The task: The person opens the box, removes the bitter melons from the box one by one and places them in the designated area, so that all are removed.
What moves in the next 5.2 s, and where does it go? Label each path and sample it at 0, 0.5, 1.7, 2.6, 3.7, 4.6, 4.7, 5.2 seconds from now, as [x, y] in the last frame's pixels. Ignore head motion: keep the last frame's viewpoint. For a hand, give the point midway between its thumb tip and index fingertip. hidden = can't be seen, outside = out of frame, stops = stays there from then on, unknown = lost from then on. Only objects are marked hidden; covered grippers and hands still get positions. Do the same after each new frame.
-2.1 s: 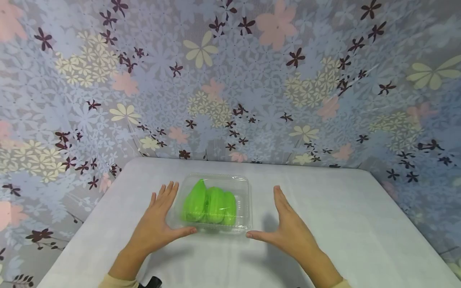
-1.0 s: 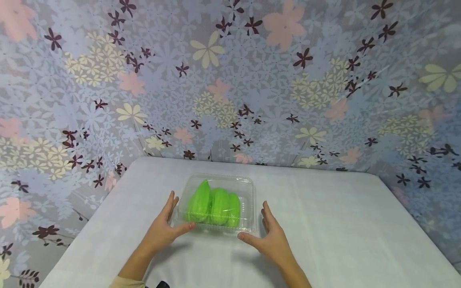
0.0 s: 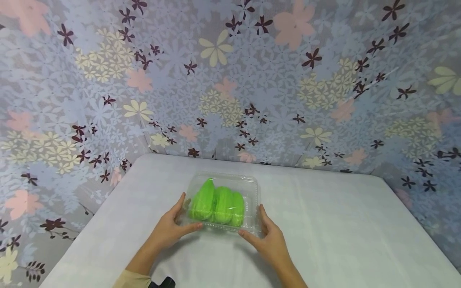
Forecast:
right hand: [256, 215] [255, 215] [255, 215] [260, 211] [264, 192] [244, 199] [243, 199] [235, 202]

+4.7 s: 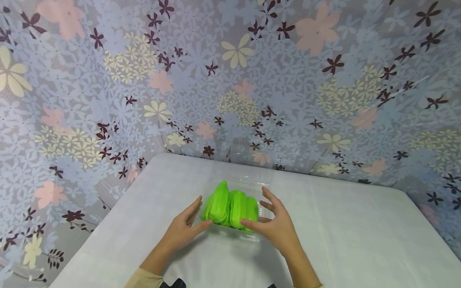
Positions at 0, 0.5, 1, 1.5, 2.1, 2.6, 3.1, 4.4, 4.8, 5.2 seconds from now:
green bitter melon: [238, 209] [238, 209] [238, 209] [239, 208] [238, 208] [238, 209] [239, 209] [270, 195] [286, 194] [299, 193]
right hand: [257, 201] [249, 204] [246, 204] [243, 204] [242, 208] [241, 211] [243, 209] [277, 196] [293, 195] [305, 196]

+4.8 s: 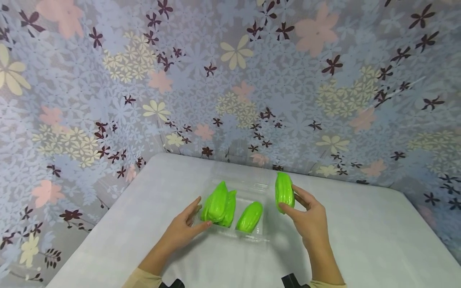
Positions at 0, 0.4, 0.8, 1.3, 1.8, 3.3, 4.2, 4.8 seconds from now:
green bitter melon: [285, 192] [297, 192] [305, 193] [318, 198] [333, 204] [343, 219] [336, 220] [336, 220]
right hand: [291, 194] [303, 194] [312, 197] [324, 200] [339, 205] [348, 217] [355, 210] [356, 198]

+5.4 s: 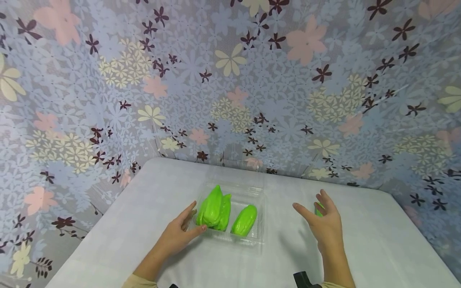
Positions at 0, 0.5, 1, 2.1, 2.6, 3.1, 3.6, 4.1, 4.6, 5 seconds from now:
right hand: [314, 194] [304, 195] [295, 195] [275, 198] [267, 200] [258, 202] [244, 209] [234, 208] [225, 206] [221, 205]

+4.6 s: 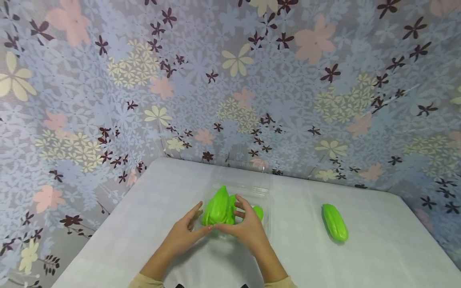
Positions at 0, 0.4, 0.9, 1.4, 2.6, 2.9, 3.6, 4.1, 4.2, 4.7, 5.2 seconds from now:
green bitter melon: [219, 206] [219, 205] [218, 205] [219, 205] [256, 205] [268, 204] [299, 204] [314, 211] [316, 212] [318, 214] [314, 217]
right hand: [232, 207] [227, 206] [223, 204] [224, 205] [260, 204] [273, 204] [305, 205] [319, 212] [321, 213] [323, 216] [319, 216]

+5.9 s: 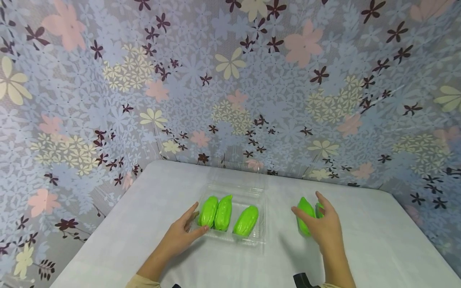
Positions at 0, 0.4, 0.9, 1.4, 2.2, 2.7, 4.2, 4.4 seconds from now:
green bitter melon: [246, 221] [246, 221] [246, 221] [246, 221] [246, 221] [244, 219] [238, 216] [237, 215]
right hand: [310, 198] [291, 198] [278, 198] [258, 204] [249, 207] [245, 209] [242, 214] [242, 214]

